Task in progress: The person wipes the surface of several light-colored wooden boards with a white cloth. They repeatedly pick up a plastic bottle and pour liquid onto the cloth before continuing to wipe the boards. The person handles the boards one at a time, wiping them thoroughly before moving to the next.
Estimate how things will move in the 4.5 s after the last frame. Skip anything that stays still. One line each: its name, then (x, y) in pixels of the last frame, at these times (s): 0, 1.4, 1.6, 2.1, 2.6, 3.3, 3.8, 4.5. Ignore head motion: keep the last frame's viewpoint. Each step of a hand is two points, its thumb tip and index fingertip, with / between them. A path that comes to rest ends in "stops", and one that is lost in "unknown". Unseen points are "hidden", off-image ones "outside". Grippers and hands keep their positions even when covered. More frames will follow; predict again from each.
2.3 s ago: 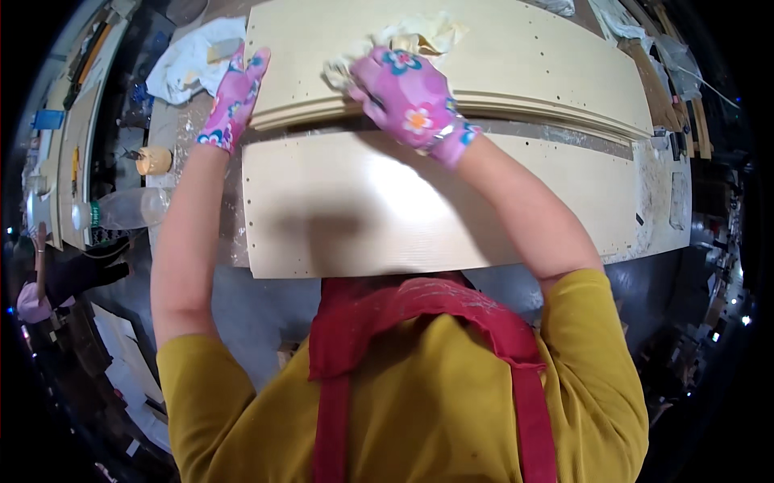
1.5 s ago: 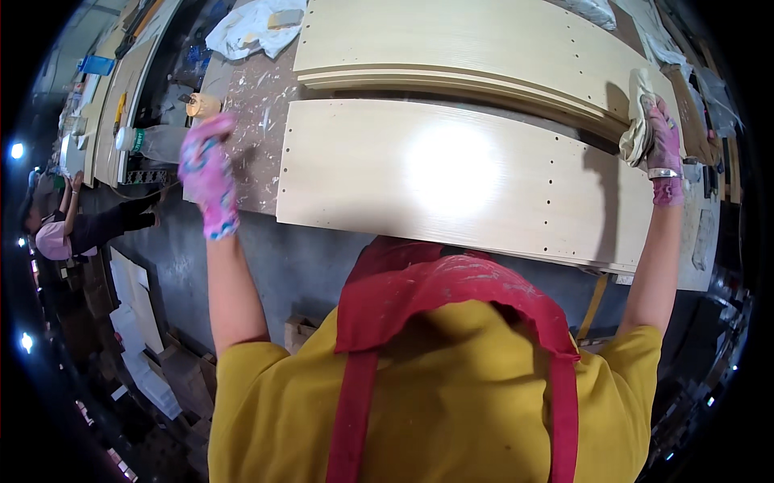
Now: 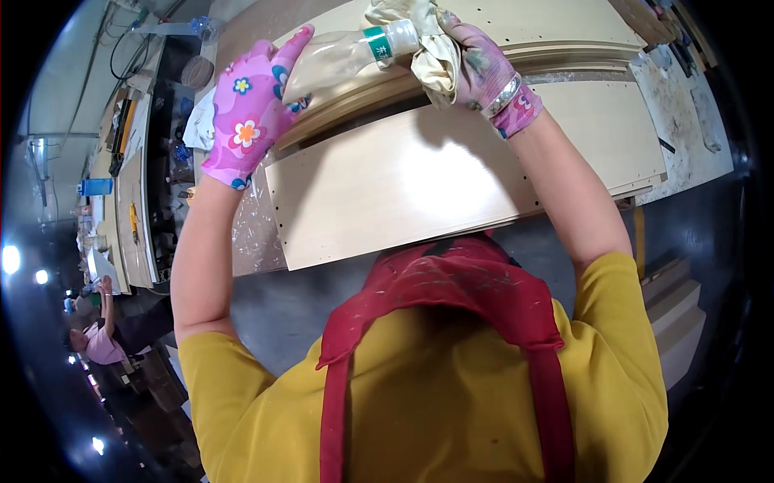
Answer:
crumpled off-white cloth: (429, 51) (439, 85) (424, 80) (436, 56) (544, 34) (416, 160) (482, 99) (412, 151)
clear plastic bottle with green label: (339, 60) (339, 22) (328, 59) (172, 216) (189, 227) stops
left hand: (294, 94)/(308, 30) (279, 24)/outside (296, 90)/(308, 23) (192, 207)/(166, 214) (215, 223)/(188, 234) (312, 179)/(297, 153) (314, 181)/(301, 153) (286, 199)/(271, 180)
right hand: (444, 14)/(413, 15) (465, 49)/(422, 55) (433, 35)/(391, 37) (476, 27)/(440, 35) (592, 36)/(562, 19) (434, 177)/(427, 165) (485, 115)/(485, 106) (434, 167)/(433, 154)

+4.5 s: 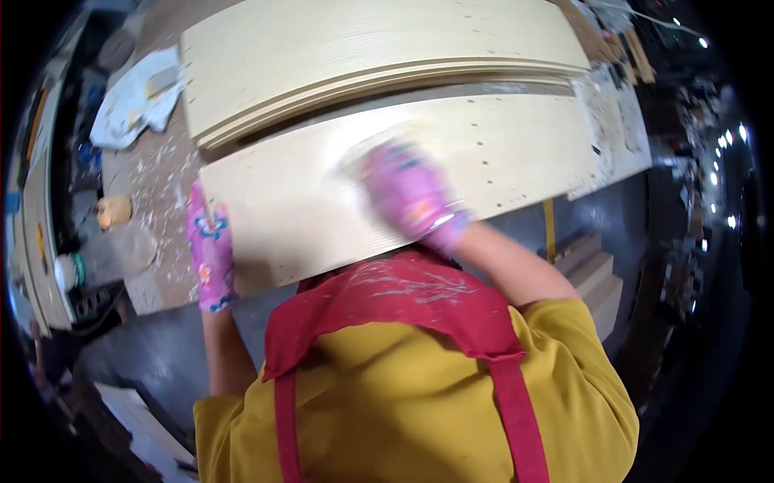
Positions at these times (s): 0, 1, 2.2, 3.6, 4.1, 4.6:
crumpled off-white cloth: (373, 151) (303, 177) (418, 125) (189, 49) outside outside
left hand: (217, 210)/(198, 187) (211, 208)/(202, 186) (216, 210)/(202, 185) (209, 122)/(179, 105) (200, 118)/(189, 99) (196, 119)/(197, 103)
right hand: (398, 169)/(396, 155) (326, 208)/(322, 193) (423, 149)/(419, 135) (197, 57)/(191, 50) outside (450, 0)/outside

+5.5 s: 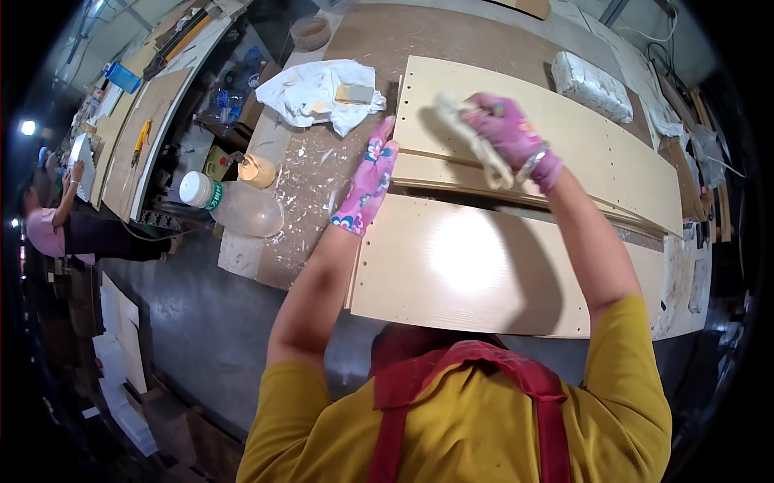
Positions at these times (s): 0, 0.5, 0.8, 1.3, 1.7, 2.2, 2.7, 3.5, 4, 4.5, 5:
crumpled off-white cloth: (472, 135) (520, 113) (428, 132) (534, 105) (595, 164) (616, 185) (665, 218) (570, 143) (638, 187) (670, 220) (671, 226)
light wooden board with drilled holes: (550, 145) (554, 149) (549, 141) (552, 146) (567, 155) (567, 155) (567, 155) (567, 155) (567, 155) (567, 155) (576, 154)
left hand: (393, 144)/(391, 119) (442, 68)/(438, 59) (436, 67)/(431, 61) (434, 74)/(429, 71) (419, 73)/(418, 65) (560, 105)/(543, 90) (553, 110)/(541, 92) (544, 97)/(536, 91) (534, 98)/(527, 91) (530, 94)/(523, 87) (542, 101)/(530, 93)
right hand: (467, 114)/(467, 118) (520, 112)/(524, 108) (445, 140)/(445, 130) (526, 118)/(526, 112) (590, 171)/(586, 166) (607, 189)/(611, 186) (652, 207)/(649, 202) (574, 154)/(571, 143) (647, 187)/(643, 182) (671, 215)/(673, 214) (678, 218)/(679, 215)

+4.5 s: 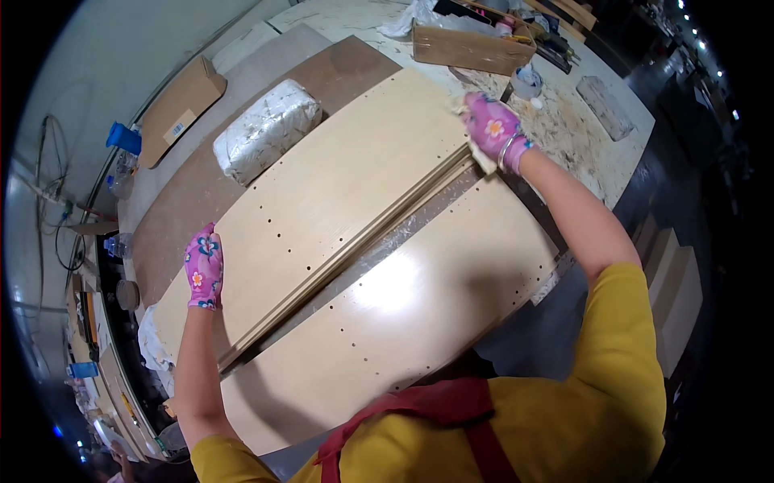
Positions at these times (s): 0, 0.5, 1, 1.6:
crumpled off-white cloth: (469, 124) (487, 119) (486, 138) (576, 186)
light wooden board with drilled holes: (269, 245) (272, 240) (263, 230) (308, 305)
left hand: (212, 235)/(211, 226) (220, 230)/(216, 226) (200, 210)/(192, 233) (210, 299)/(199, 316)
right hand: (464, 120)/(468, 113) (483, 104)/(488, 95) (478, 116)/(487, 104) (570, 172)/(563, 155)

